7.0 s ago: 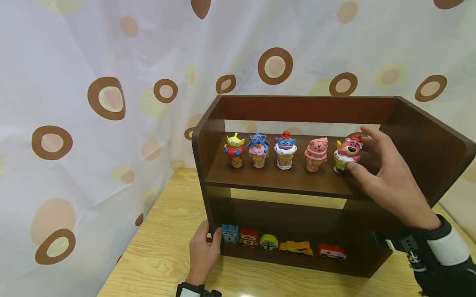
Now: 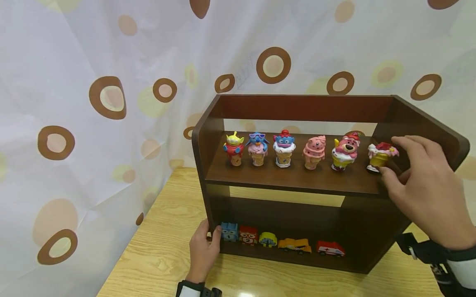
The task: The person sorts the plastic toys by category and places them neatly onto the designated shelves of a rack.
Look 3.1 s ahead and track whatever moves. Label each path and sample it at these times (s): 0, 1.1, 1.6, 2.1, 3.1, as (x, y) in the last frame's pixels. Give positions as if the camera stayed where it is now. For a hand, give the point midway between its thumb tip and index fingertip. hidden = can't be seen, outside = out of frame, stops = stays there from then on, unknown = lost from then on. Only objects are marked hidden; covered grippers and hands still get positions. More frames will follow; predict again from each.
white and red ice cream toy with yellow cone: (381, 156) (375, 149) (372, 148) hidden hidden
right hand: (391, 156) (377, 140) (376, 153) (376, 148) unknown

